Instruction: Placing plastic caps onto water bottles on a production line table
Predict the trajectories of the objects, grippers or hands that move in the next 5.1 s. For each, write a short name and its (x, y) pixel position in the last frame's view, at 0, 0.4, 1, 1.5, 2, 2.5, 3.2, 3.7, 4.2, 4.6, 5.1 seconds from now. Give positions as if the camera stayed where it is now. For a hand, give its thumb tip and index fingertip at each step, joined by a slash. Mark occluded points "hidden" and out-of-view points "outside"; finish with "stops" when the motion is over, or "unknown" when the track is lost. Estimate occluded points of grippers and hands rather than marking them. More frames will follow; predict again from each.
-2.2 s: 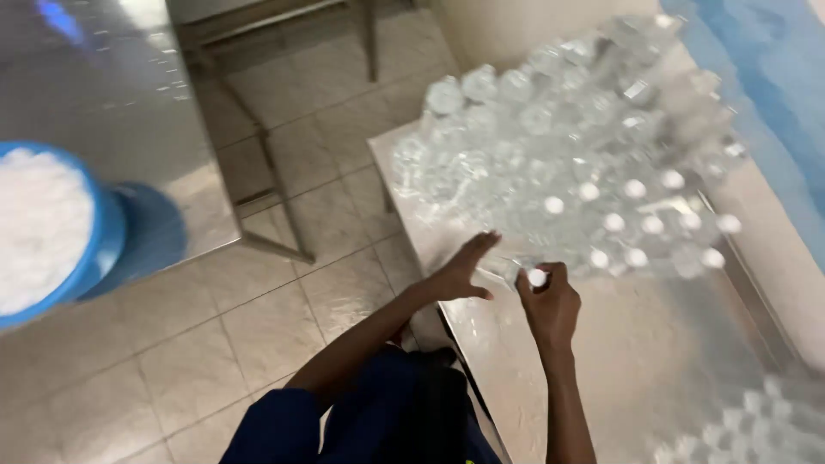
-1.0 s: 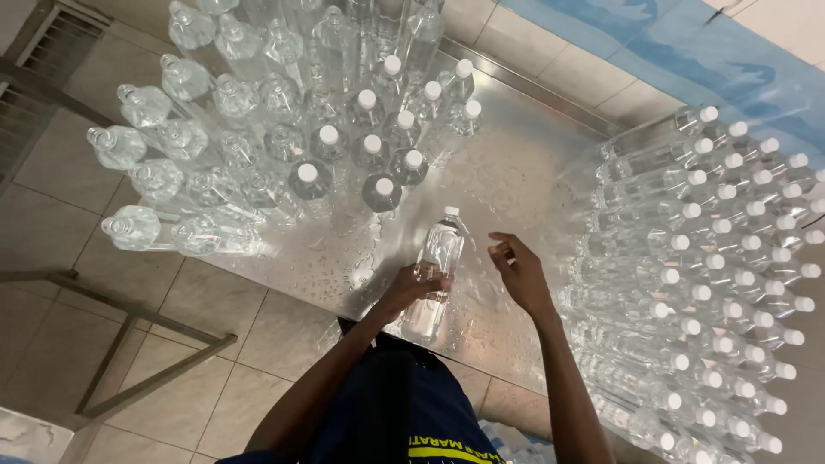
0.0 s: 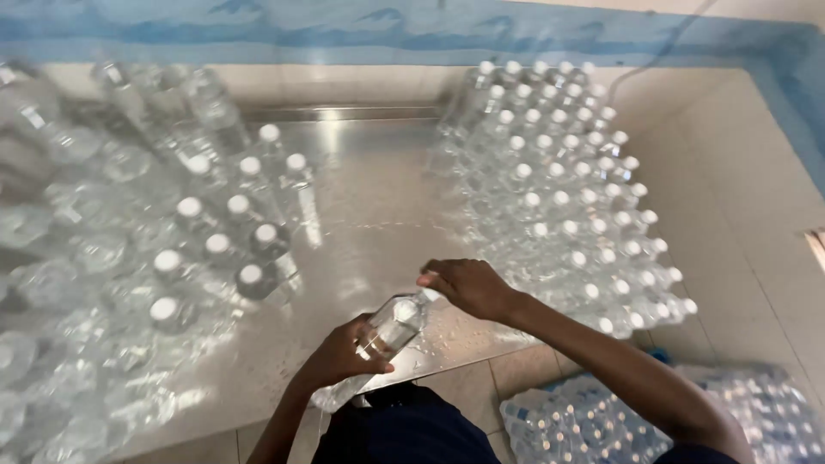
clear water bottle with white cap: (376, 342) (422, 358) (429, 378) (477, 308) (513, 278) stops
clear water bottle with white cap: (264, 284) (264, 284) (264, 284) (264, 284) (264, 284) (264, 284) (264, 284) (264, 284) (231, 356) (305, 325) (322, 331)
left hand: (393, 371)/(387, 322) (418, 393)/(435, 349) (439, 399)/(440, 388) (466, 343)/(476, 296) (504, 314)/(484, 297) (508, 314)/(490, 296) (488, 316)/(480, 304) (279, 350)/(282, 339) (247, 391)/(225, 316) (310, 330)/(322, 316) (327, 325)/(334, 326)
right hand: (422, 283)/(430, 276) (476, 341)/(480, 335) (499, 359)/(487, 362) (517, 310)/(518, 306) (528, 276)/(540, 267) (534, 275)/(540, 266) (531, 278)/(546, 260) (243, 300)/(259, 267) (219, 350)/(227, 320) (369, 250)/(359, 240) (407, 306)/(401, 299)

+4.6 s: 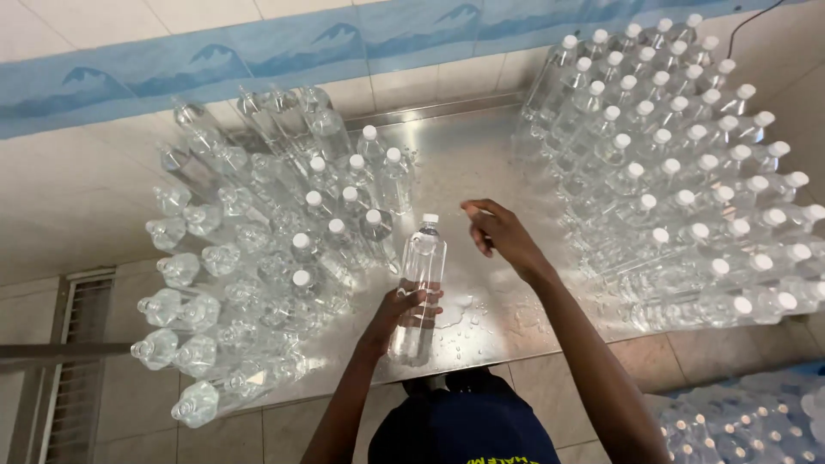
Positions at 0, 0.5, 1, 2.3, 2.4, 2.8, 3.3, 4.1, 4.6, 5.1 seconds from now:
clear water bottle with white cap: (418, 290) (430, 302) (450, 303) (442, 358) (446, 356) (473, 331) (565, 306) (639, 276) (635, 269) (635, 269)
left hand: (422, 294)/(430, 285) (434, 294)/(440, 297) (439, 321)/(465, 310) (410, 380)/(454, 391) (409, 376)/(454, 381) (444, 349)/(476, 373) (536, 345)/(549, 300) (604, 321)/(599, 306) (475, 298)/(466, 286) (373, 294)/(348, 281)
right hand: (474, 216)/(464, 209) (509, 278)/(503, 272) (488, 250)/(469, 241) (500, 329)/(505, 313) (499, 333)/(508, 313) (538, 287)/(535, 303) (613, 307)/(604, 311) (648, 276)/(667, 272) (629, 265)/(666, 252) (372, 237)/(374, 217)

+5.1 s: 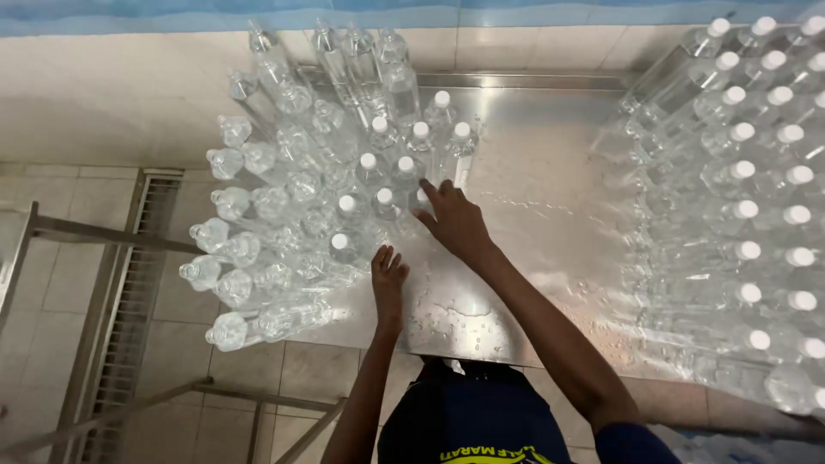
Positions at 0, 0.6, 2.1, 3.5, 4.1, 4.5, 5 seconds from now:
clear water bottle with white cap: (423, 206) (441, 285) (462, 298) (585, 369) (694, 376) (703, 374) (702, 377)
left hand: (405, 266)/(383, 245) (440, 322)/(445, 250) (468, 321)/(479, 286) (575, 380)/(619, 359) (589, 380)/(598, 341) (571, 372)/(576, 340) (476, 321)/(467, 296)
right hand: (418, 213)/(425, 191) (441, 272)/(450, 244) (514, 256)/(496, 240) (672, 399)/(662, 396) (709, 388)/(735, 391) (724, 385)/(750, 390) (566, 282)/(583, 263)

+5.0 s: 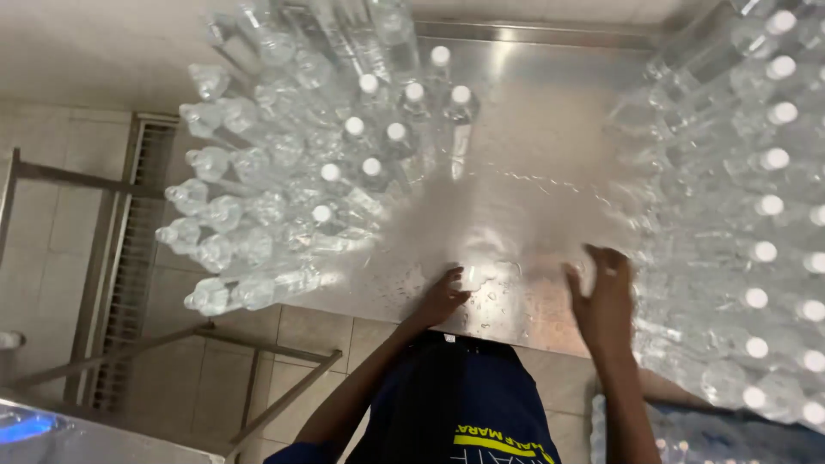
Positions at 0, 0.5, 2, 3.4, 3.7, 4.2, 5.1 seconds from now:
clear water bottle with white cap: (378, 180) (375, 187) (432, 261) (472, 312) (481, 276) (615, 116) (678, 21)
left hand: (470, 294)/(463, 268) (376, 287)/(373, 269) (435, 261)/(440, 249) (470, 347)/(472, 297) (483, 300)/(496, 253) (494, 243)/(482, 200) (465, 279)/(455, 258)
right hand: (563, 267)/(584, 247) (367, 185)/(383, 164) (470, 238)/(475, 211) (548, 289)/(549, 315) (552, 263)/(548, 273) (621, 96)/(637, 84) outside

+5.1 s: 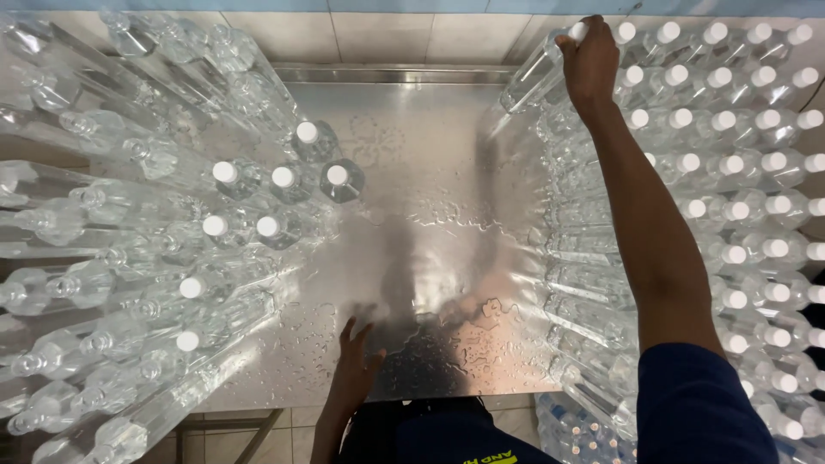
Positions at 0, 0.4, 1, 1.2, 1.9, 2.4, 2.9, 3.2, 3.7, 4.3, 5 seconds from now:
clear water bottle with white cap: (343, 184) (343, 184) (347, 208) (337, 273) (335, 318) (339, 342) (342, 378) (321, 414) (331, 438) (397, 350) (543, 132)
left hand: (384, 350)/(371, 324) (374, 373)/(364, 347) (332, 375)/(323, 343) (323, 367)/(300, 320) (337, 327)/(339, 316) (348, 369)/(347, 331) (337, 428)/(340, 362) (312, 458)/(342, 401) (318, 459)/(367, 436) (402, 382)/(409, 328) (406, 348)/(389, 298)
right hand: (555, 27)/(580, 27) (538, 37)/(580, 5) (342, 204)/(358, 188) (322, 272)/(337, 251) (409, 297)/(403, 289) (347, 313)/(340, 278) (364, 326)/(411, 343) (372, 412)/(360, 382) (377, 435)/(386, 400) (461, 324)/(463, 342) (552, 117)/(568, 106)

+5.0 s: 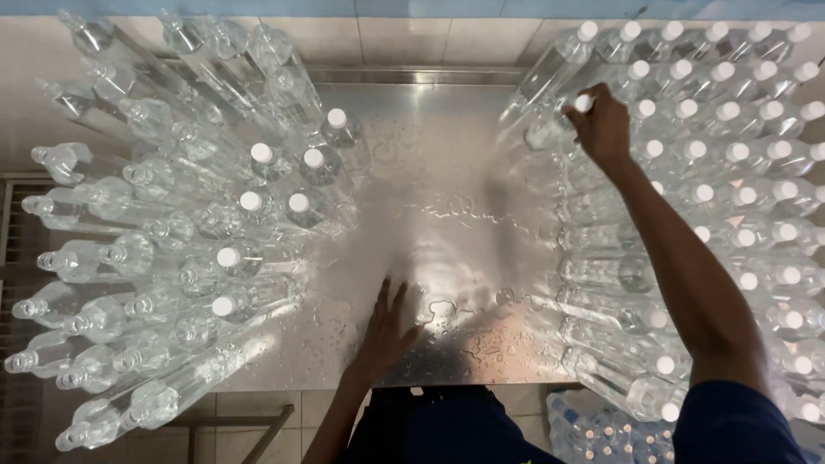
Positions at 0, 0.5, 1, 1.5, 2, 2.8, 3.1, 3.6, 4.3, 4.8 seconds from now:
clear water bottle with white cap: (554, 125) (557, 103) stops
clear water bottle with white cap: (312, 213) (312, 213) (312, 213) (318, 257) (342, 316) (347, 332) (338, 358) (351, 373) (360, 401) (416, 427)
left hand: (423, 327)/(406, 280) (413, 346)/(399, 309) (395, 352)/(382, 320) (334, 351)/(322, 320) (348, 326)/(351, 298) (357, 346)/(349, 321) (364, 372)/(352, 326) (364, 409)/(356, 342) (357, 442)/(376, 362) unknown
right hand: (564, 110)/(578, 99) (579, 67)/(593, 67) (427, 137)/(428, 103) (310, 257)/(321, 235) (359, 244)/(351, 229) (358, 280)/(354, 265) (335, 300)/(317, 287) (387, 288)/(423, 300) (415, 364)/(425, 337) (461, 428)/(473, 402)

